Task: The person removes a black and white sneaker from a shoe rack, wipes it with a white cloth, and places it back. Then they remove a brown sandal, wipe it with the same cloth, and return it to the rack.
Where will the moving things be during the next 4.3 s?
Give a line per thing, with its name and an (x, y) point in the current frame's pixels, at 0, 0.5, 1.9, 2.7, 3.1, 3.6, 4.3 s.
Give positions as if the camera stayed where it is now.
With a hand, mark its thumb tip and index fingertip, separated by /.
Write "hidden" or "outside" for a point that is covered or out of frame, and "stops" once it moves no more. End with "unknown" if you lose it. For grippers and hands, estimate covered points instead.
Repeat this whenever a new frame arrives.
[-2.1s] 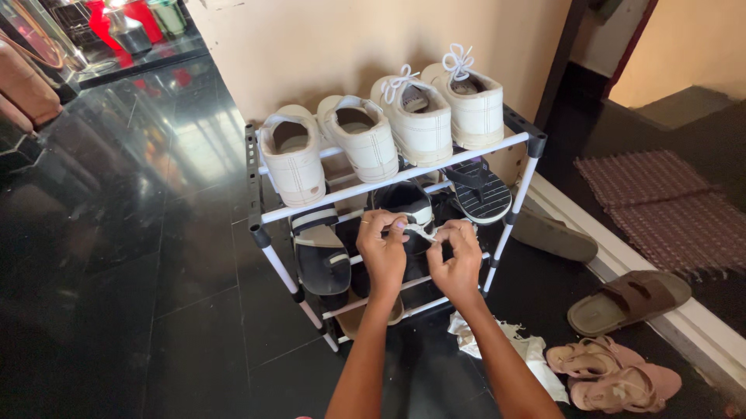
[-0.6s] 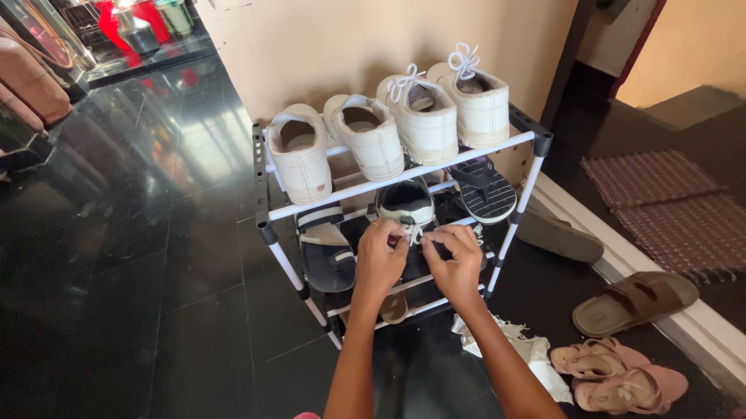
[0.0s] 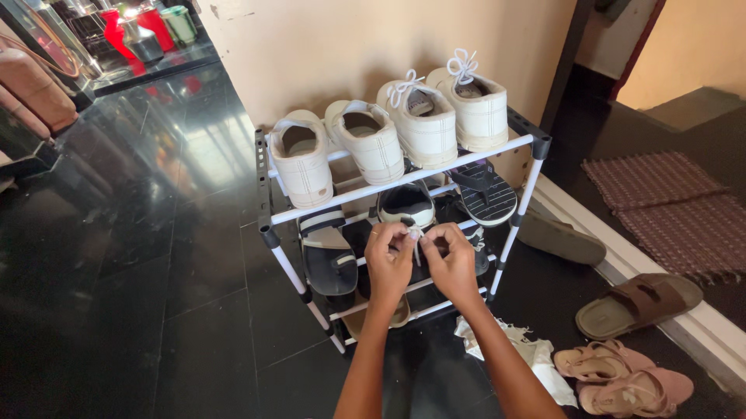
left hand: (413, 233)/(407, 228) (400, 232)/(398, 230) (407, 233)/(403, 231) (391, 228)/(389, 224) (385, 230)/(387, 228) (378, 227)/(380, 229) (367, 237)/(368, 236)
right hand: (424, 237)/(428, 238) (441, 234)/(439, 226) (433, 241)/(433, 236) (453, 237)/(453, 225) (473, 229)/(468, 227) (419, 260)/(439, 229) (400, 251)/(410, 211)

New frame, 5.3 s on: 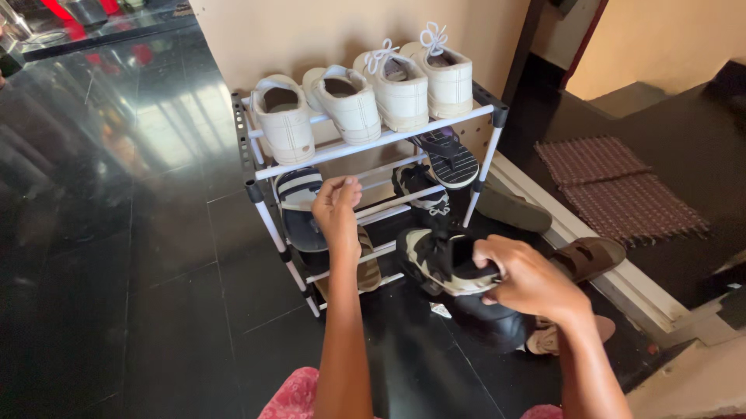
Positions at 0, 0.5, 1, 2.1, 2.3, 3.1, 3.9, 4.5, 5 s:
black and white sneaker: (460, 279) (439, 254) (466, 274) (460, 250) (451, 251) (415, 233) (421, 206) (492, 232) (501, 238)
white cloth: (442, 310) (442, 310) (442, 310) (491, 262) (516, 211) (457, 216) (455, 254) (493, 176) (503, 183)
left hand: (351, 180)/(354, 182) (429, 223)/(428, 234) (469, 286)/(457, 252) (456, 249)/(448, 234) (443, 249)/(443, 220) (400, 226)/(397, 196) (375, 208)/(360, 193) (419, 296)/(447, 246) (413, 216)/(432, 230)
right hand: (487, 300)/(483, 265) (447, 279)/(449, 251) (477, 271)/(476, 236) (505, 250)/(500, 243) (558, 222)/(549, 208) (463, 246)/(465, 223) (477, 214)/(447, 208) (530, 205)/(496, 196) (550, 191)/(523, 180)

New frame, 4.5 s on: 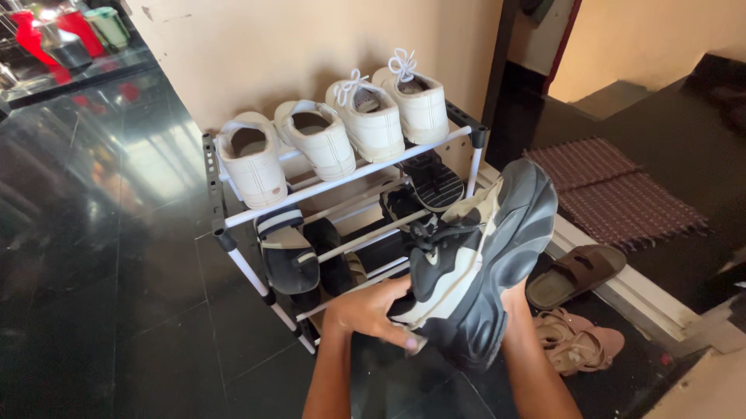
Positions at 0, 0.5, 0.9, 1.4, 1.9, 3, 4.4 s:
black and white sneaker: (480, 265) (492, 268) (524, 266) (507, 202) (470, 237) (460, 236) (558, 233)
white cloth: (476, 207) (487, 213) (501, 210) (565, 258) (545, 284) (538, 275) (489, 301)
left hand: (406, 343)/(431, 286) (399, 252)/(419, 265) (438, 274)/(458, 276) (437, 245)/(446, 242) (457, 246)/(476, 236) (452, 257)/(465, 255) (470, 241)/(475, 242)
right hand: (518, 233)/(482, 225) (538, 216)/(509, 206) (541, 228)/(515, 218) (599, 245)/(583, 240) (578, 253)/(570, 222) (549, 254)/(550, 218) (510, 250)/(497, 248)

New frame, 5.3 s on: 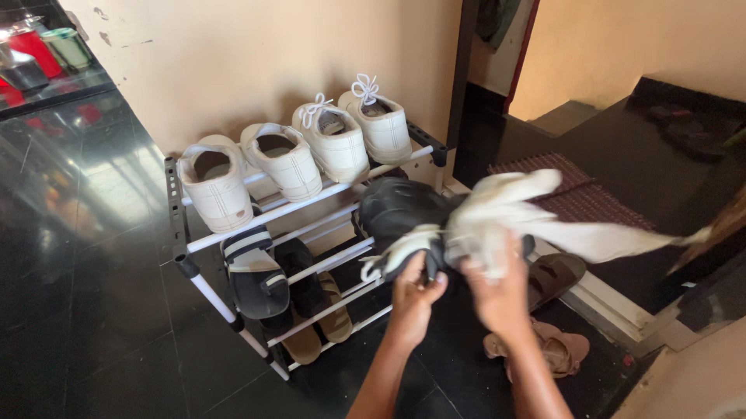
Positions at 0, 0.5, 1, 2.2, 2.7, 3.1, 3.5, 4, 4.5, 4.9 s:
black and white sneaker: (422, 227) (428, 237) (422, 242) (390, 227) (392, 230) (390, 230) (404, 225) (409, 223) (417, 221) (434, 224)
white cloth: (513, 219) (484, 231) (442, 232) (445, 244) (465, 239) (475, 226) (438, 251) (417, 283) (488, 235) (435, 285)
left hand: (447, 274)/(446, 250) (457, 296)/(451, 274) (433, 289)/(431, 275) (387, 264)/(380, 240) (379, 266)/(377, 250) (382, 267)/(376, 244) (374, 263)/(370, 241) (359, 259)/(350, 239) (374, 262)/(366, 239) (370, 263)/(359, 243)
right hand: (469, 261)/(480, 234) (468, 245)/(471, 227) (445, 244)/(444, 230) (430, 274)/(428, 253) (447, 269)/(453, 252) (468, 254)/(474, 236) (430, 276)/(436, 254) (406, 292)/(404, 277) (471, 265)/(480, 242) (405, 298)/(407, 277)

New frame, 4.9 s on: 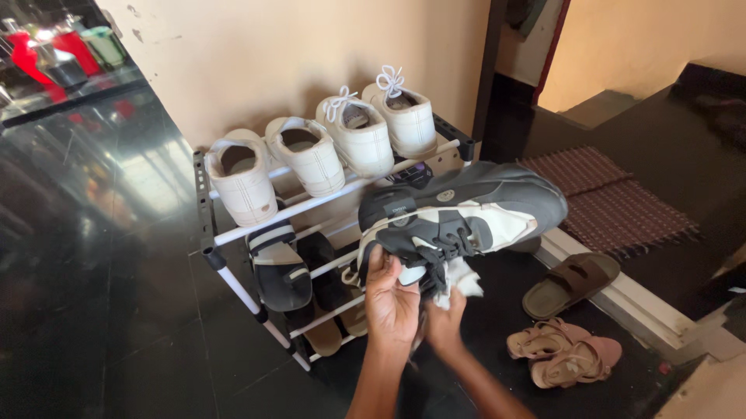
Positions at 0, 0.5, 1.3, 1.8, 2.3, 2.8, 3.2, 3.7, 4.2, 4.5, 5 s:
black and white sneaker: (459, 219) (464, 225) (481, 211) (450, 207) (463, 208) (453, 200) (465, 221) (435, 202) (435, 202) (427, 195) (441, 199)
white cloth: (457, 282) (459, 272) (512, 244) (531, 221) (494, 239) (438, 271) (518, 241) (436, 292) (486, 264) (449, 297) (430, 322)
left hand: (392, 257)/(382, 236) (394, 259)/(393, 237) (442, 277)/(445, 243) (400, 261)/(424, 250) (409, 269)/(421, 257) (391, 263)/(405, 264) (402, 266)/(416, 260) (370, 264)/(397, 255) (367, 261)/(387, 263) (349, 260)/(381, 251) (355, 259)/(377, 263)
right hand: (426, 293)/(429, 272) (440, 279)/(448, 242) (470, 254)/(484, 229) (496, 239)/(491, 233) (462, 246)/(465, 228) (415, 281)/(421, 256) (493, 250)/(491, 234) (413, 297)/(419, 271) (459, 278)/(468, 259) (418, 298)/(426, 274) (449, 281)/(433, 268)

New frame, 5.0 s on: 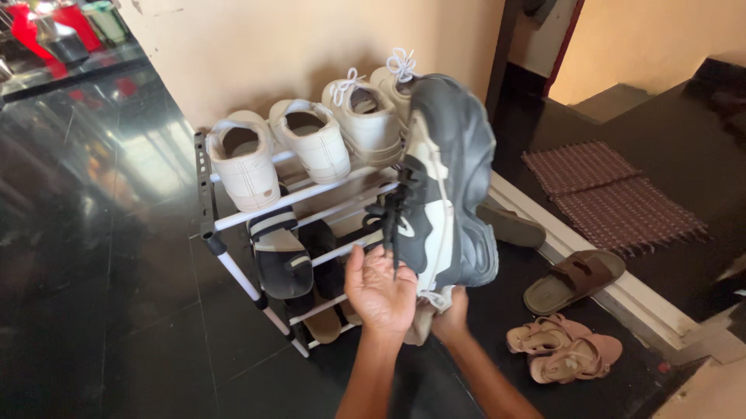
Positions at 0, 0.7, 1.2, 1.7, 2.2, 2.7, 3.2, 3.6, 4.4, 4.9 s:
black and white sneaker: (443, 189) (436, 190) (438, 191) (478, 236) (430, 305) (369, 282) (363, 244) (372, 245) (370, 252) (367, 243)
white cloth: (429, 312) (434, 332) (499, 264) (533, 263) (517, 255) (502, 255) (494, 267) (483, 266) (406, 327) (401, 305)
left hand: (355, 247)/(377, 252) (369, 247)/(375, 251) (394, 255)/(393, 265) (423, 257)/(438, 255) (399, 294)/(418, 303) (356, 289)/(365, 302) (383, 257)/(374, 253) (398, 249)/(390, 248) (390, 295)/(386, 281) (378, 273)/(373, 246)
right hand: (449, 272)/(433, 259) (424, 292)/(418, 285) (522, 240)/(508, 238) (559, 219)/(545, 222) (552, 217)/(538, 214) (531, 220)/(519, 220) (517, 237)/(506, 233) (498, 238)/(488, 237) (385, 324)/(409, 306) (388, 295)/(409, 281)

